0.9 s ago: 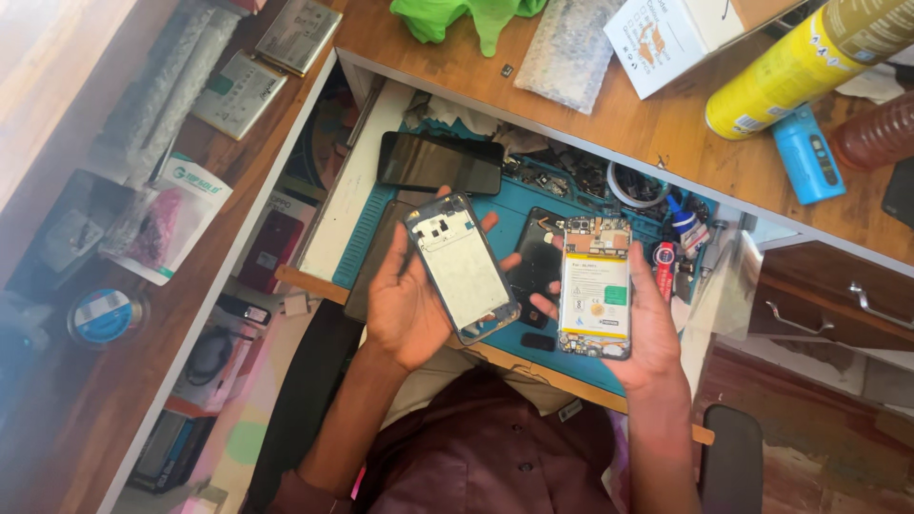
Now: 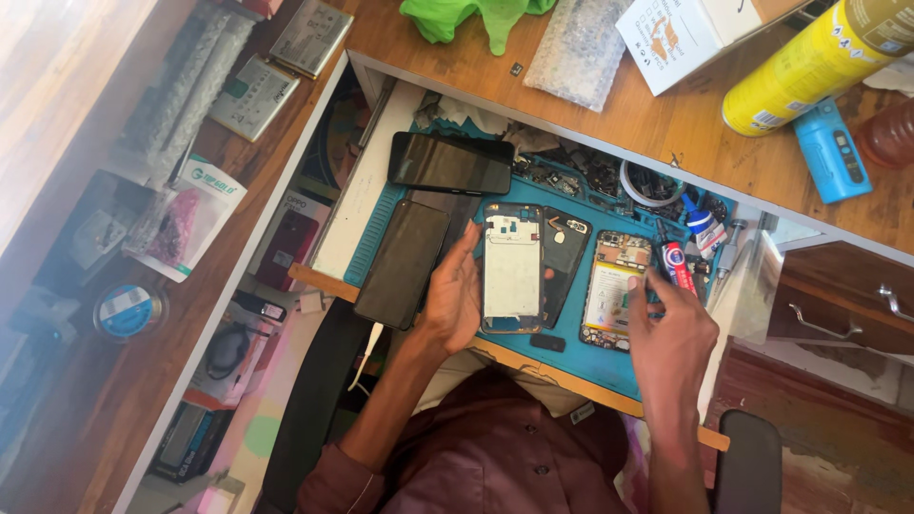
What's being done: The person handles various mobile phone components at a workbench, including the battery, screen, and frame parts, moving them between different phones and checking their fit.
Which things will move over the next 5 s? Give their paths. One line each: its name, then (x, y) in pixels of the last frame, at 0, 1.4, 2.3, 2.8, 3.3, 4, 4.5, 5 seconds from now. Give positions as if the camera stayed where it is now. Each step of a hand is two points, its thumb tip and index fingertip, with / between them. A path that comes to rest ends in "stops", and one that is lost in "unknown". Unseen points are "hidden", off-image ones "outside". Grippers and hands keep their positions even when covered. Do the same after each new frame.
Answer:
phone screen frame with silver backing: (511, 268) (513, 260) (508, 252) (514, 259) (534, 260) (535, 266) (539, 257) (539, 257)
small black phone component: (547, 343) (547, 343) (548, 345) (564, 339) (558, 289) (552, 290) (612, 292) (684, 320)
left hand: (471, 224)/(529, 229) (478, 220)/(532, 228) (488, 213)/(508, 203) (492, 218)/(507, 200) (491, 223)/(515, 209) (510, 223)/(517, 253) (599, 305)/(602, 272) (651, 325)/(655, 303)
right hand: (634, 283)/(650, 267) (713, 342)/(700, 312) (550, 361)/(551, 334) (553, 342)/(562, 335) (558, 301)/(566, 298) (561, 301)/(568, 293) (620, 312)/(629, 301) (679, 334)/(694, 304)

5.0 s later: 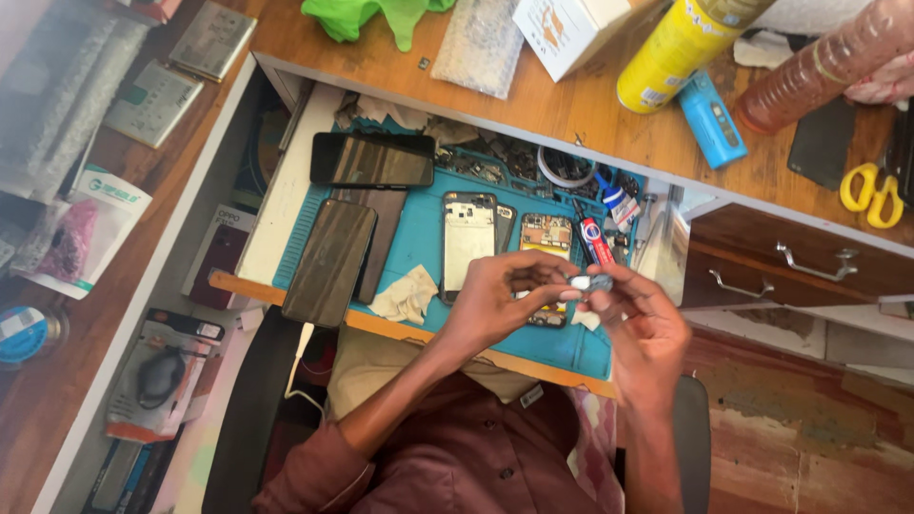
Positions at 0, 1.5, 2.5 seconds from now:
small black phone component: (597, 283) hidden (594, 306)
left hand: (569, 292)/(573, 271) (540, 305)/(537, 301) (547, 310)/(547, 300)
right hand: (596, 297)/(608, 268) (559, 313)/(570, 294) (599, 321)/(590, 301)

